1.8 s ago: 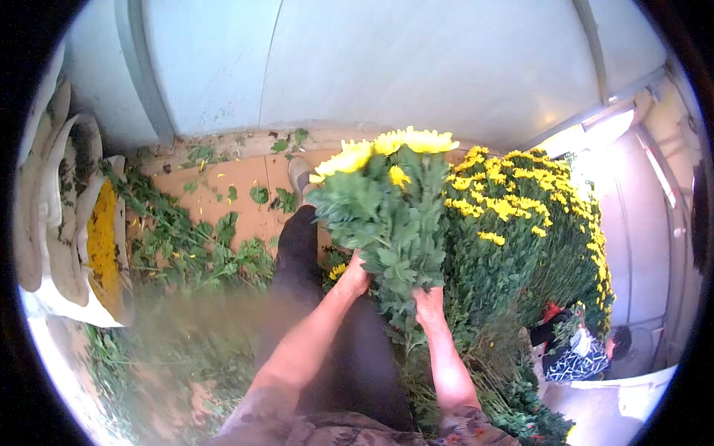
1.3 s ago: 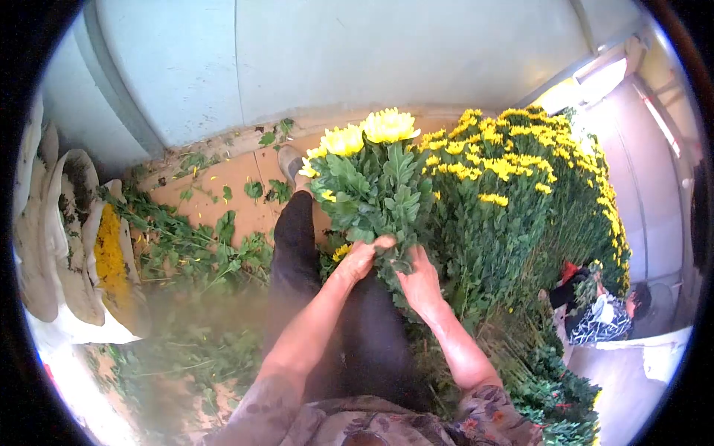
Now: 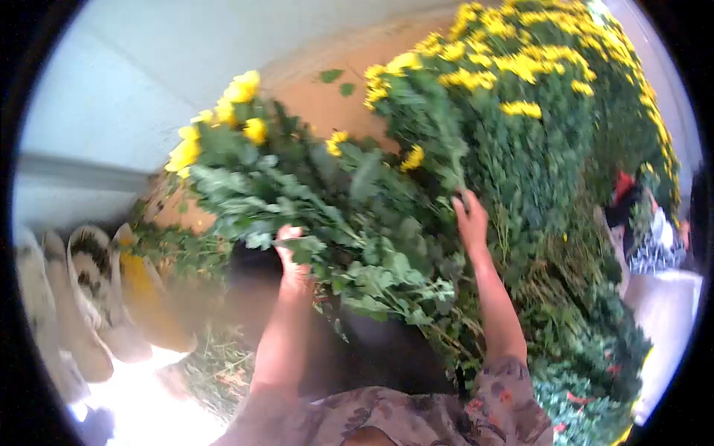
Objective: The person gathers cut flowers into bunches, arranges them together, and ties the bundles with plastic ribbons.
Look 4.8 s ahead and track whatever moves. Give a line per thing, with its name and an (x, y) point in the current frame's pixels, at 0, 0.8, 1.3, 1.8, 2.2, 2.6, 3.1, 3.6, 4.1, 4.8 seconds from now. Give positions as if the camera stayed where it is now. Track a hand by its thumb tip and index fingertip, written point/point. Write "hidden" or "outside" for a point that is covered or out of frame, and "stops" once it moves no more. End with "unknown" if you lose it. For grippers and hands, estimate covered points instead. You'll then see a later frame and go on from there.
bunch of yellow chrysanthemums: (292, 212) (320, 200) hidden (382, 366) (342, 337) (373, 333) (383, 376) (379, 373) (392, 368) (362, 320)
left hand: (290, 227)/(294, 221) (362, 252)/(373, 240) unknown
right hand: (457, 199)/(459, 187) (422, 263)/(430, 253) unknown

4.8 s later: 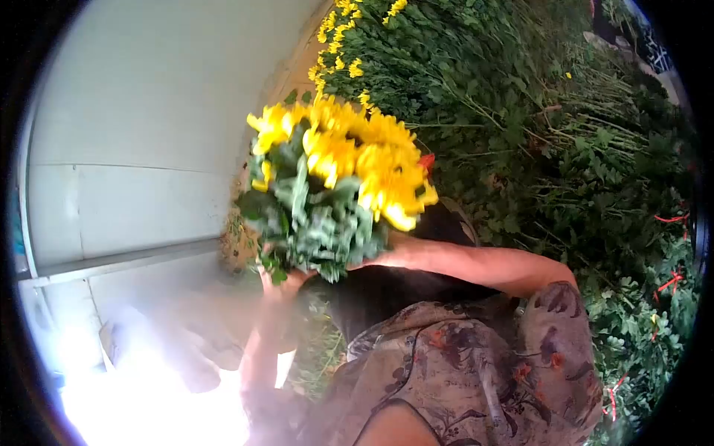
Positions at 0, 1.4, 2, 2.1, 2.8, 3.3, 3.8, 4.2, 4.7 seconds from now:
bunch of yellow chrysanthemums: (324, 206) (269, 221) (275, 217) (274, 217) (266, 208) (261, 222) (280, 223) (287, 231) (281, 224)
bundle of red plastic ribbons: (425, 164) (437, 144) (467, 128) (474, 126) (478, 136) (426, 143) (414, 169) (439, 163) (453, 126)
left hand: (316, 265)/(302, 241) (296, 293)/(300, 282) (301, 295)/(300, 283) (299, 292)/(298, 279) (287, 283)/(282, 266) (288, 284)/(286, 267) (300, 281)/(299, 262) (309, 294)/(304, 271) (301, 294)/(296, 263)
right hand: (354, 290)/(347, 253) (464, 115)/(451, 117) (484, 105)/(476, 98) (497, 98)/(490, 89) (597, 54)/(584, 47) (514, 105)/(530, 79) (428, 179)/(409, 154) (460, 166)/(464, 162) (443, 157)/(438, 158)

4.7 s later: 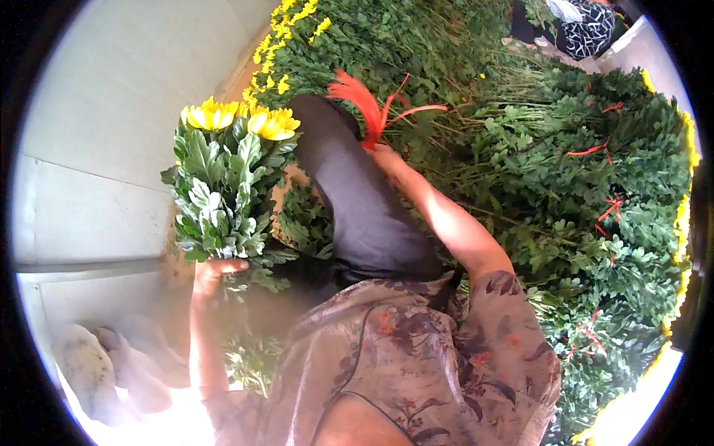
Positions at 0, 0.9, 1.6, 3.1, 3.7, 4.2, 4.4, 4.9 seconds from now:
bunch of yellow chrysanthemums: (225, 201) (231, 209) (229, 209) (275, 227) (272, 221) (275, 229) (274, 225) (278, 224)
bundle of red plastic ribbons: (368, 117) (357, 149) (360, 168) stops
single red plastic ribbon: hidden (415, 139) (462, 120) (260, 185) (287, 212) (268, 199) (264, 193) (277, 192)
left hand: (244, 265)/(238, 240) (243, 266)/(246, 253) (237, 270)/(244, 257) (297, 197)/(286, 202) (283, 199)/(279, 194) (258, 174)/(277, 190) (254, 184)/(269, 196) (264, 187)/(259, 185)
right hand: (362, 145)/(358, 149) (389, 145)/(380, 146) (499, 121)/(484, 118) (257, 171)/(257, 181) (266, 165)/(272, 183) (266, 168)/(269, 182) (276, 205)/(269, 184) (273, 182)/(267, 175)

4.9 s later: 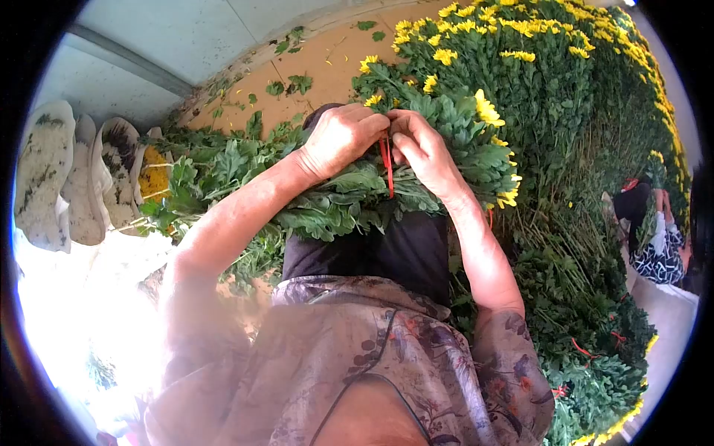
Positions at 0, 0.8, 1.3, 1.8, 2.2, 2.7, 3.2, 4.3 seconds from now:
bunch of yellow chrysanthemums: (357, 178) (358, 184) (362, 192) (362, 189) (353, 196) (349, 194) (359, 193) (318, 202)
single red plastic ribbon: (386, 151) (378, 170) (377, 187) (388, 184) (375, 180) (377, 180) (381, 181) (369, 176)
left hand: (378, 134)/(377, 128) (337, 156)/(344, 145) (361, 117)/(354, 140) (388, 193)/(389, 174) (377, 180)/(380, 175) (374, 170)/(377, 173) (376, 182)/(384, 169) (354, 230)/(352, 220)
right hand: (391, 139)/(389, 124) (400, 188)/(407, 189) (391, 213)/(399, 216) (400, 178)/(396, 175) (392, 182)/(394, 170) (408, 188)/(405, 188) (385, 184)/(392, 176) (391, 170)/(392, 154)

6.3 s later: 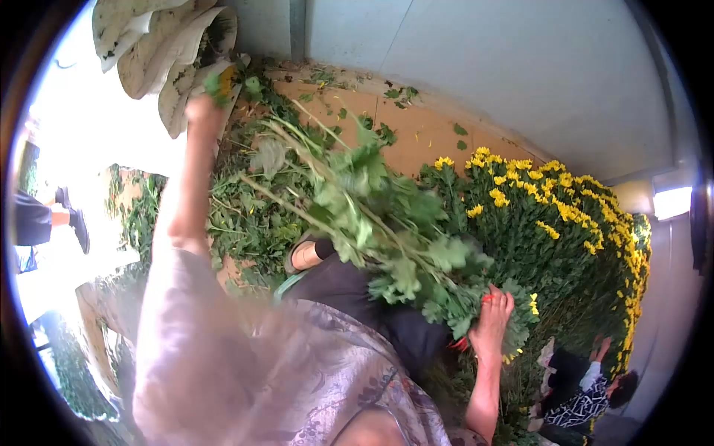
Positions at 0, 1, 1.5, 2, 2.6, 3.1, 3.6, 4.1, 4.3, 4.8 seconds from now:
bunch of yellow chrysanthemums: (424, 262) (564, 256) outside outside outside outside (512, 420) stops
single red plastic ribbon: (488, 298) (549, 263) outside outside outside outside outside stops
bunch of yellow chrysanthemums: hidden hidden hidden hidden hidden hidden hidden (433, 236) (433, 236) (362, 198)
left hand: (219, 100)/(214, 96) (519, 259)/(561, 234) (564, 316)/(603, 319) (507, 272)/(543, 264) (485, 235)/(509, 226) (490, 257)/(510, 242) (482, 246)/(496, 234) (469, 187)/(464, 178) (439, 182)/(431, 179) (419, 172)/(414, 176)
right hand: (478, 320)/(484, 295) (561, 299)/(557, 262) outside outside outside outside outside/(435, 444) (455, 295)/(452, 288) (469, 255)/(480, 251) (429, 254)/(437, 245)

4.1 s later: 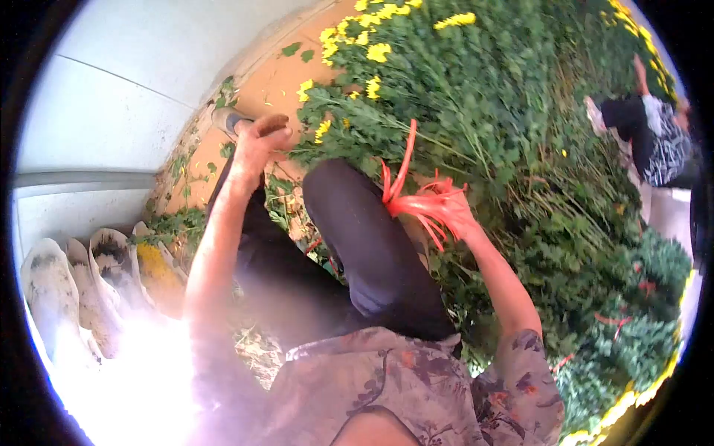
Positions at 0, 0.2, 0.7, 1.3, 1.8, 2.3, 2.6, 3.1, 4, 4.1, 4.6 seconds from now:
bunch of yellow chrysanthemums: (385, 139) (385, 139) (302, 183) (322, 167) (330, 150) (320, 148) (329, 143) (296, 172) (287, 166) (285, 165) (279, 176)
handful of yellow chrysanthemum stems: hidden hidden hidden (327, 105) (327, 105) (327, 105) (327, 105) (362, 133) (351, 95) (330, 75) (333, 119)
left hand: (289, 131)/(286, 120) (289, 139)/(289, 139) (281, 143)/(286, 146) (303, 135)/(311, 144) (306, 126)/(318, 131) (311, 126)/(314, 127) (309, 127)/(314, 126) (290, 141)/(295, 144) (288, 136)/(289, 137) (287, 135)/(288, 135) (278, 140)/(279, 141)
right hand: (432, 194)/(426, 187) (412, 135)/(416, 120) (373, 182)/(372, 164) (384, 150)/(390, 137) (354, 172)/(350, 159) (431, 139)/(437, 126) (357, 159)/(351, 144) (392, 164)/(393, 150) (408, 125)/(415, 118) (389, 112)/(400, 103) (399, 139)/(413, 130)

